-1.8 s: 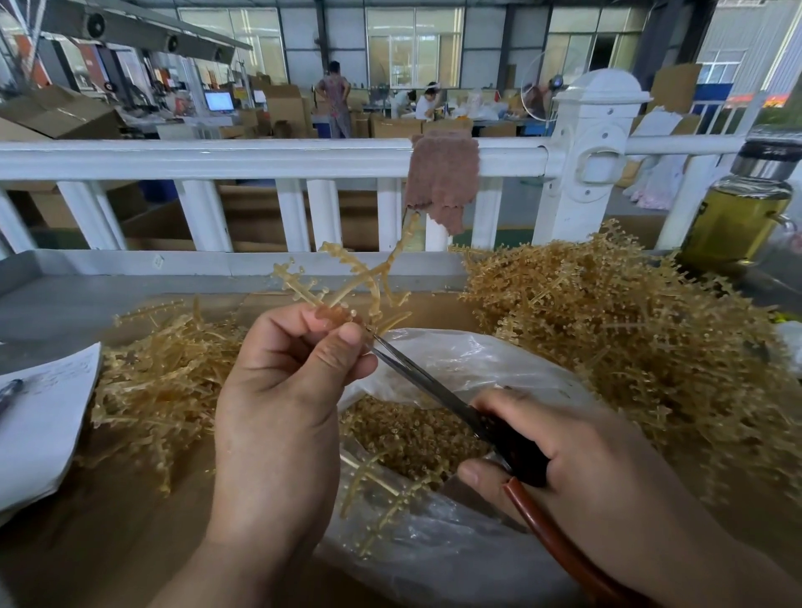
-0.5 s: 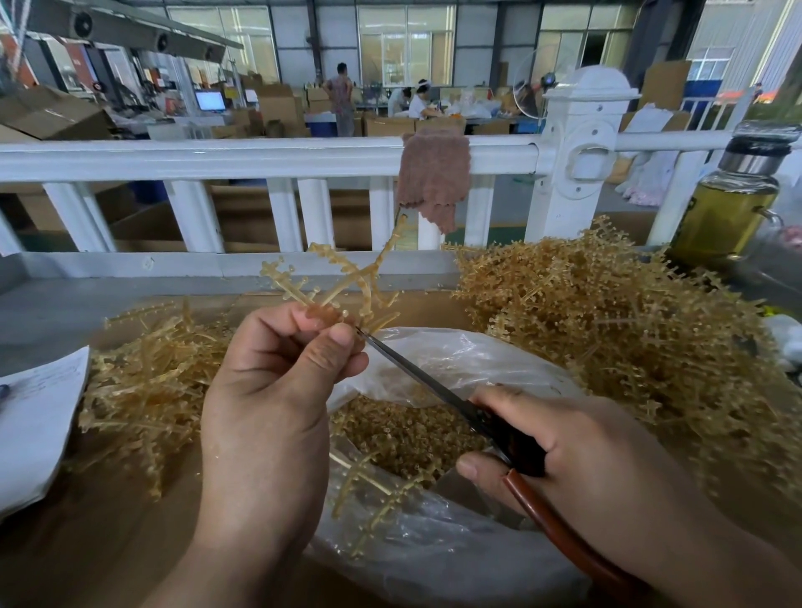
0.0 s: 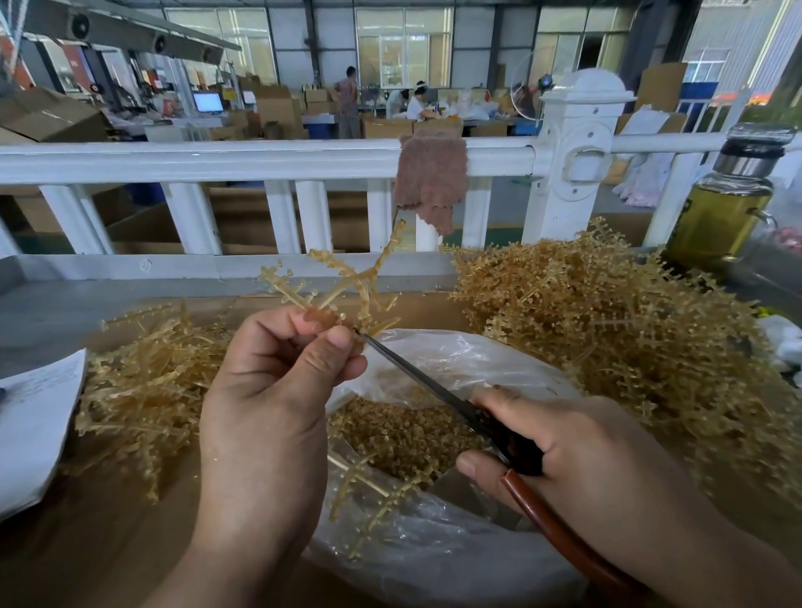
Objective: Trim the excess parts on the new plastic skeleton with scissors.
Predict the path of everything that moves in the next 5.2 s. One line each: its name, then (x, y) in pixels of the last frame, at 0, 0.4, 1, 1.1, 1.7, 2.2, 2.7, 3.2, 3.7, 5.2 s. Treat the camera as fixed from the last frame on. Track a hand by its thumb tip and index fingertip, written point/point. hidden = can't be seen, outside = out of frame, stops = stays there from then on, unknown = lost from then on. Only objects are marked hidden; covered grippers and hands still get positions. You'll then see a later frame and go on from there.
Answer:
amber branched plastic skeleton: (345, 292) (342, 299) (367, 306) (365, 308) (360, 312) (359, 307) (372, 307) (373, 311) (373, 311) (364, 308)
left hand: (343, 337)/(329, 335) (341, 339)/(328, 338) (357, 343)/(349, 346) (360, 344)/(350, 347) (351, 342)/(342, 348) (353, 342)/(343, 348) (365, 346)/(357, 347) (367, 346)/(365, 345) (361, 348)/(363, 348) (357, 345)/(356, 348)
right hand: (471, 467)/(465, 413) (473, 473)/(453, 386) (468, 469)/(459, 393) (467, 469)/(458, 400) (458, 475)/(454, 403) (452, 478)/(448, 402) (462, 473)/(458, 379) (465, 464)/(463, 369) (467, 471)/(463, 375) (465, 467)/(458, 393)

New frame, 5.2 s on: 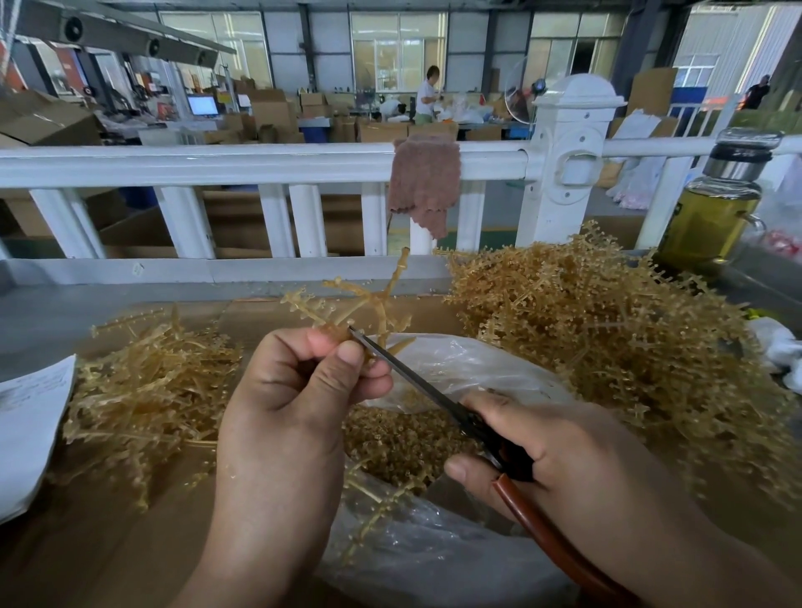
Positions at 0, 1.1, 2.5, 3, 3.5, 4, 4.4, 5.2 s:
amber branched plastic skeleton: (355, 311) (363, 307) (360, 310) (367, 309) (356, 310) (344, 335) (362, 322) (368, 318)
left hand: (348, 348)/(346, 351) (357, 348)/(352, 349) (351, 349)/(349, 351) (362, 347)/(357, 352) (361, 344)/(354, 351) (327, 326)/(349, 345) (328, 340)/(345, 357) (329, 337)/(347, 349)
right hand: (456, 471)/(450, 396) (456, 473)/(451, 377) (456, 485)/(444, 406) (456, 480)/(440, 397) (463, 476)/(435, 389) (458, 462)/(451, 417) (452, 467)/(458, 431) (457, 471)/(450, 438)

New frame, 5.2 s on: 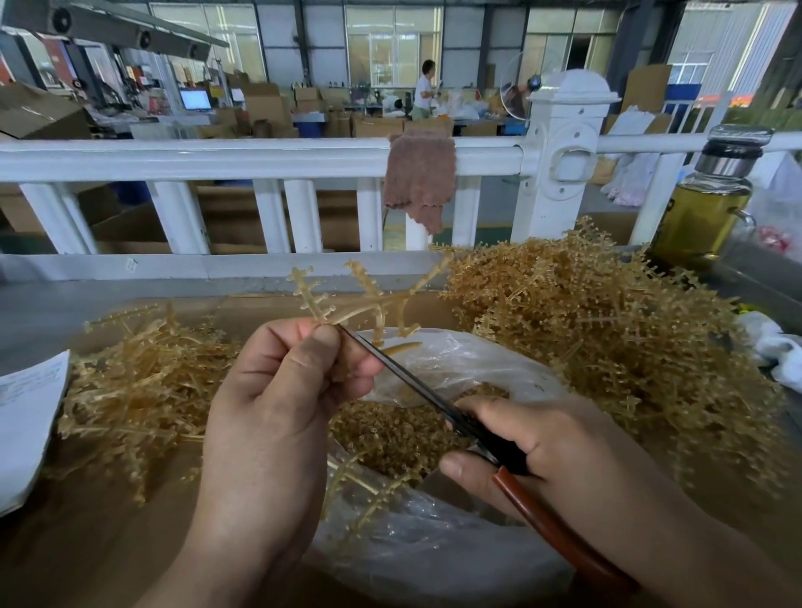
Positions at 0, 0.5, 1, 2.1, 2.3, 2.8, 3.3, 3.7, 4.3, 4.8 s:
scissors with red-brown handles: (489, 441) (480, 435) (484, 420) (494, 424) stops
amber branched plastic skeleton: (363, 311) (368, 343) (381, 352) (370, 349) (374, 350) (372, 347) (373, 346) (374, 345) (373, 336) (384, 337)
left hand: (325, 330)/(342, 342) (335, 351)/(336, 339) (407, 386)/(381, 359) (356, 345)/(355, 350) (364, 348)/(359, 345) (366, 352)/(357, 343) (368, 351)/(361, 349) (359, 348)/(358, 352) (351, 343)/(353, 351) (376, 354)/(366, 357)
right hand: (451, 462)/(445, 430) (433, 478)/(412, 397) (439, 448)/(430, 377) (458, 467)/(451, 369) (450, 466)/(448, 367) (453, 470)/(450, 371) (461, 450)/(444, 373) (456, 454)/(447, 377) (452, 475)/(444, 351) (451, 462)/(440, 368)

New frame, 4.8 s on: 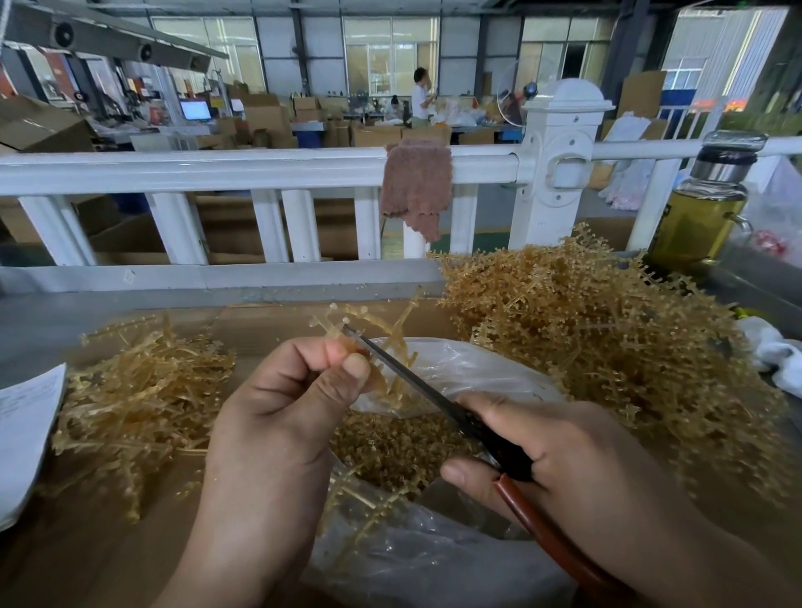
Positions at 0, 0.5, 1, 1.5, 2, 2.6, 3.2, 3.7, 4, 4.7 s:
amber branched plastic skeleton: (378, 350) (374, 377) (378, 370) (381, 374) (388, 380) (383, 379) (394, 387) (389, 383) (406, 404) (407, 393)
left hand: (371, 367)/(361, 370) (338, 348)/(365, 376) (341, 348)/(365, 375) (344, 352)/(362, 383) (352, 355)/(371, 392) (348, 351)/(369, 385) (361, 356)/(371, 397) (359, 347)/(368, 385) (370, 367)/(377, 397) (369, 361)/(382, 390)
right hand: (447, 478)/(436, 380) (454, 471)/(451, 410) (447, 482)/(436, 389) (456, 490)/(440, 385) (460, 478)/(455, 378) (460, 490)/(448, 387) (460, 491)/(443, 394) (456, 486)/(434, 406) (458, 488)/(435, 420) (455, 473)/(436, 416)

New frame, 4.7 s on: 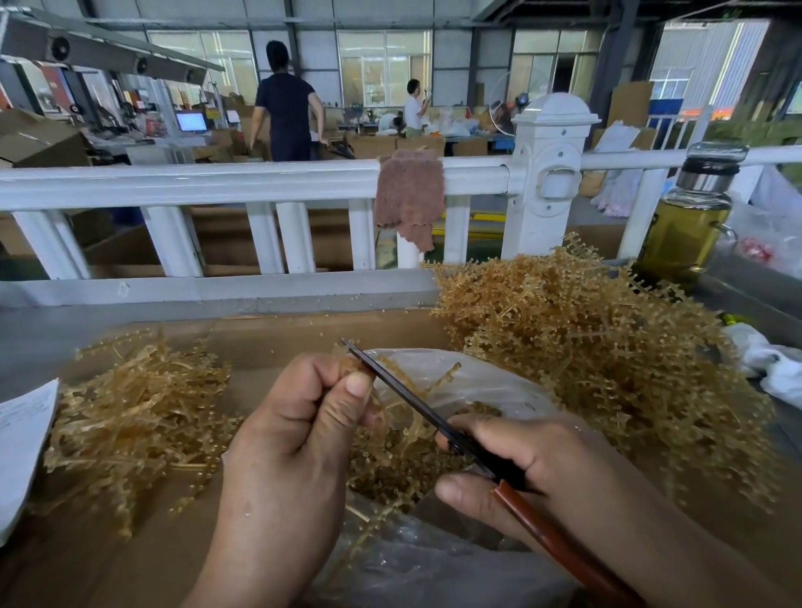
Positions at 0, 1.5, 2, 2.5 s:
scissors with red-brown handles: (482, 459) (524, 375) (492, 437) (472, 428)
amber branched plastic skeleton: (393, 411) hidden (90, 446) (90, 446)
right hand: (443, 489)/(427, 430) (479, 392)/(507, 380) (472, 440)/(476, 400) (465, 430)/(462, 419)

